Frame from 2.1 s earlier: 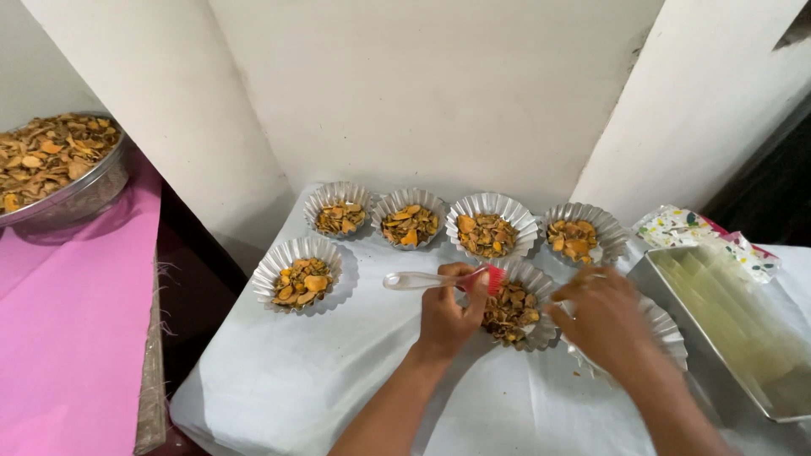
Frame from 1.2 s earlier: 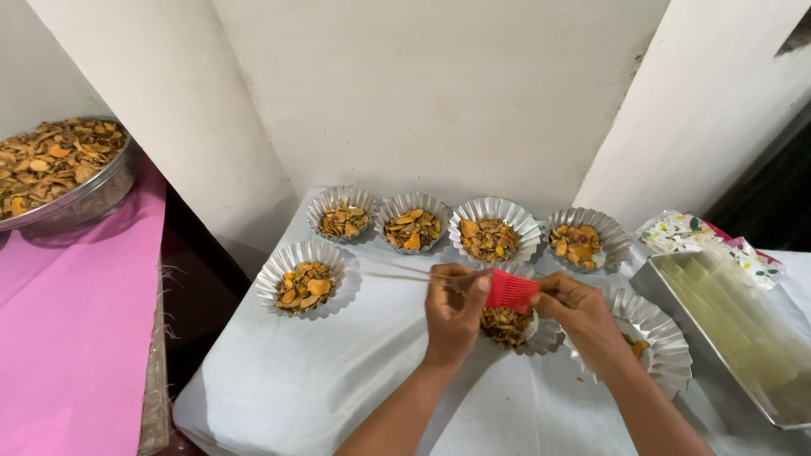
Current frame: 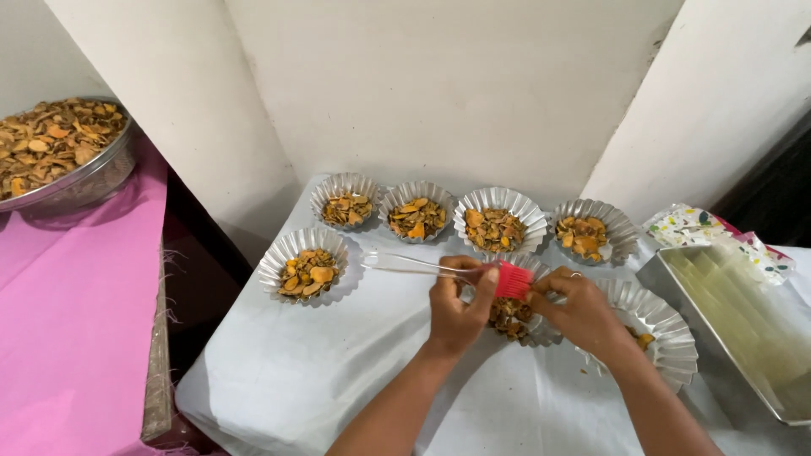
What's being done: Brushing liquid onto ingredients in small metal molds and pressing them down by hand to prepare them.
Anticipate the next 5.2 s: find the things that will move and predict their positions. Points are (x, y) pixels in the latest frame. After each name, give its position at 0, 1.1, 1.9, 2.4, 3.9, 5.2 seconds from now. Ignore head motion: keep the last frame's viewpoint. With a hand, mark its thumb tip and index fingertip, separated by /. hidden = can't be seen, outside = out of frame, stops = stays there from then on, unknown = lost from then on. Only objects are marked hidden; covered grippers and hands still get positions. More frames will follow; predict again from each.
red silicone brush with clear handle: (454, 271) (444, 260) (449, 268) (455, 261) (448, 266) (475, 280)
left hand: (497, 271)/(482, 269) (482, 261)/(471, 260) (488, 270)/(479, 263) (490, 264)/(479, 261) (490, 263)/(476, 260) (517, 282)/(502, 276)
right hand: (527, 296)/(530, 300) (541, 300)/(545, 298) (585, 316)/(596, 315) (533, 302)/(533, 299) (521, 291)/(526, 289) (547, 286)/(548, 286)

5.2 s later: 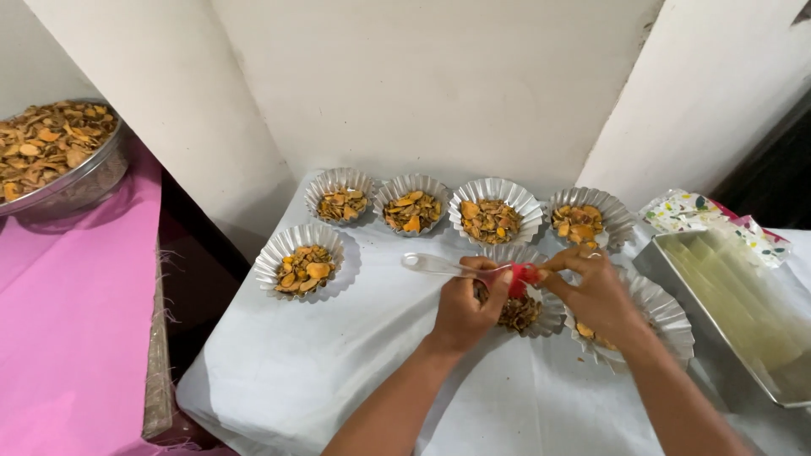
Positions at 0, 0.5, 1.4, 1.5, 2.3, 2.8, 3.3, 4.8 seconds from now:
red silicone brush with clear handle: (469, 271) (448, 259) (453, 260) (456, 261) (438, 264) (470, 267) (455, 261) (460, 263)
left hand: (511, 273)/(495, 267) (488, 257)/(476, 254) (493, 263)/(482, 260) (493, 266)/(485, 261) (488, 260)/(473, 257) (511, 272)/(494, 265) (496, 264)/(487, 259) (505, 267)/(490, 263)
right hand: (542, 275)/(542, 275) (537, 289)/(538, 286) (579, 289)/(588, 296) (586, 290)/(593, 301) (525, 285)/(523, 275) (541, 279)/(538, 273) (630, 310)/(620, 299) (540, 281)/(541, 275)

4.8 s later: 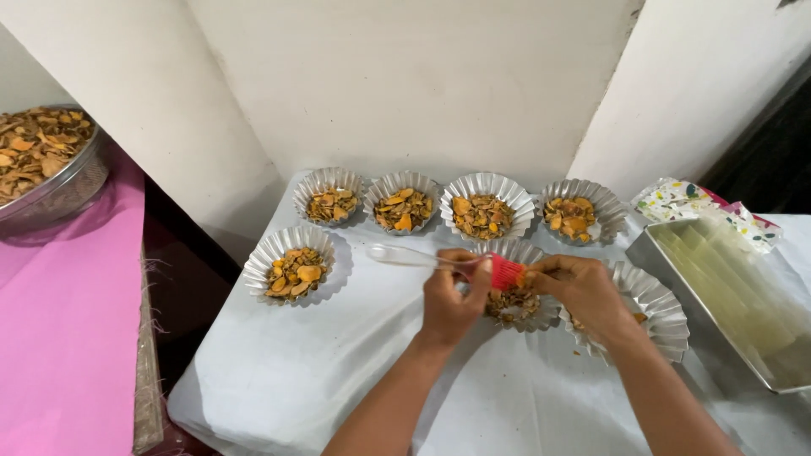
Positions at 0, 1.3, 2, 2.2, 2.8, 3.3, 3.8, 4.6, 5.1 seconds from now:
red silicone brush with clear handle: (449, 263) (433, 273) (433, 268) (437, 267) (434, 265) (429, 262) (432, 262) (438, 266) (442, 261)
pinch of dried orange slices: (528, 277) (525, 277) (614, 279) hidden hidden hidden hidden hidden hidden
left hand: (494, 266)/(479, 263) (480, 264)/(465, 262) (480, 265)/(467, 257) (482, 267)/(470, 258) (483, 257)/(467, 255) (476, 255)/(461, 252) (477, 255)/(462, 252) (493, 264)/(473, 260) (483, 263)/(474, 259)
right hand: (530, 279)/(531, 272) (527, 278)/(523, 270) (606, 287)/(605, 277) (602, 299)/(597, 279) (512, 301)/(520, 299) (518, 305)/(524, 307) (515, 300)/(515, 292) (522, 270)/(520, 262) (599, 292)/(600, 298)

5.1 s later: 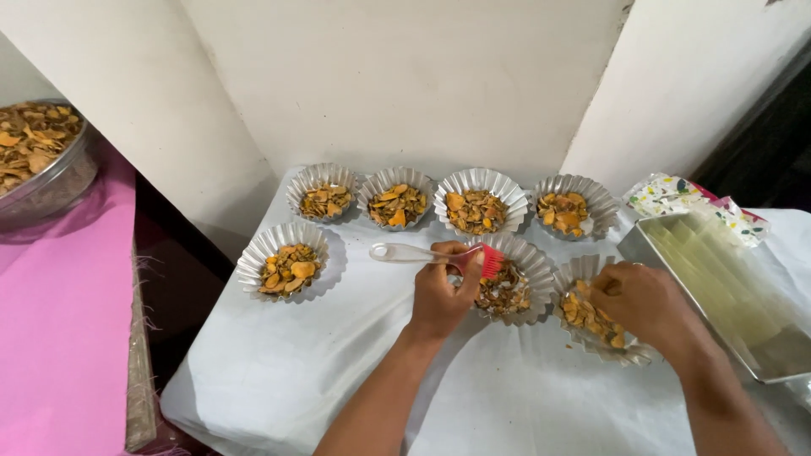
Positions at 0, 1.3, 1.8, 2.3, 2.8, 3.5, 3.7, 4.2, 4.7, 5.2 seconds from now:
red silicone brush with clear handle: (438, 257) (447, 260) (430, 260) (478, 266) (480, 264) (413, 245) (417, 245) (423, 246) (426, 245) (414, 244)
left hand: (480, 259)/(471, 255) (489, 262)/(472, 256) (479, 263)/(467, 253) (513, 282)/(503, 277) (502, 281)/(482, 284) (461, 240)/(450, 242) (463, 242)/(452, 242) (468, 243)/(457, 243) (469, 250)/(459, 245) (456, 241)/(445, 242)
right hand: (595, 288)/(595, 294) (515, 271)/(511, 260) (564, 270)/(561, 250) (561, 283)/(552, 276) (543, 310)/(540, 314) (489, 306)/(498, 277) (503, 293)/(500, 284) (513, 265)/(511, 256) (564, 286)/(561, 278) (497, 289)/(500, 273)

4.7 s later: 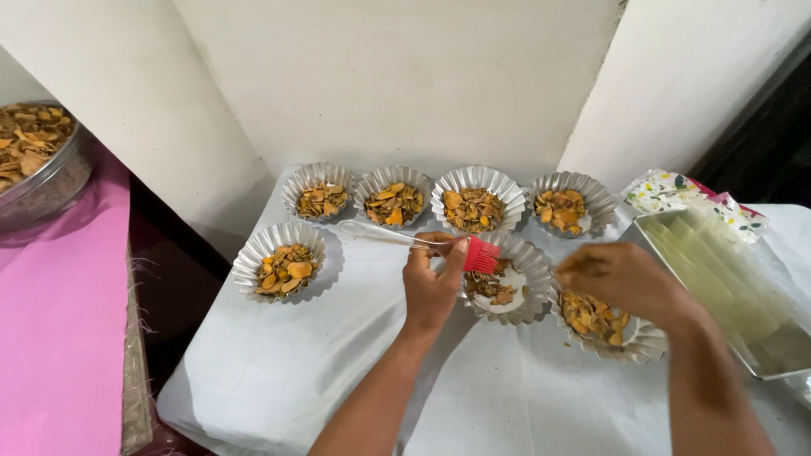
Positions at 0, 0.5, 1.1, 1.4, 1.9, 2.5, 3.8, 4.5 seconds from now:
red silicone brush with clear handle: (421, 242) (409, 240) (413, 246) (420, 247) (474, 264) (469, 264) (423, 247) (426, 257)
left hand: (463, 246)/(453, 241) (451, 237)/(440, 238) (464, 245)/(452, 243) (466, 245)/(454, 245) (507, 279)/(497, 276) (499, 268)/(492, 267) (461, 240)/(457, 239) (470, 250)/(468, 247)
right hand: (558, 280)/(555, 273) (493, 284)/(495, 269) (502, 273)/(495, 261) (523, 272)/(523, 257) (566, 283)/(561, 268) (538, 291)/(541, 286) (491, 270)/(491, 266) (518, 256)/(516, 249)

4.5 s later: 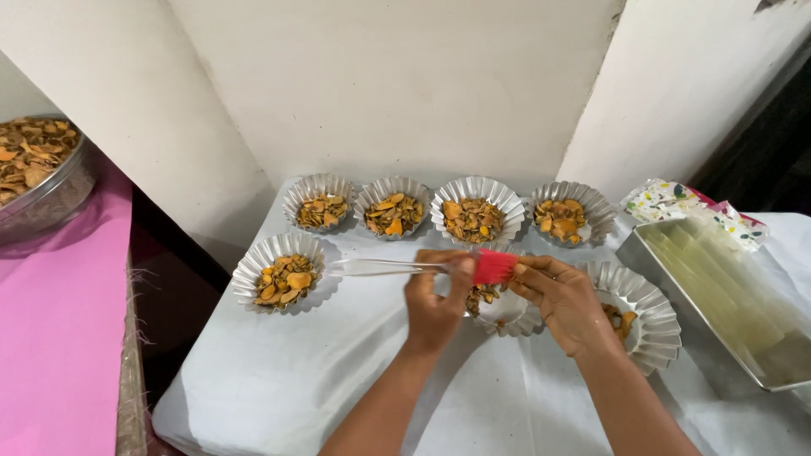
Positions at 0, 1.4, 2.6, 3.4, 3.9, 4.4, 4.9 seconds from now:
red silicone brush with clear handle: (426, 267) (416, 251) (427, 257) (453, 262) (423, 248) (409, 250) (403, 253)
left hand: (470, 260)/(468, 257) (449, 247)/(447, 246) (462, 255)/(461, 253) (483, 270)/(475, 273) (447, 254)/(447, 254) (436, 252)/(437, 249) (430, 250)/(434, 248)
right hand: (518, 266)/(515, 259) (477, 306)/(481, 286) (518, 266)/(518, 255) (542, 274)/(544, 268) (489, 302)/(488, 285) (488, 305)/(485, 293) (488, 276)/(489, 266)

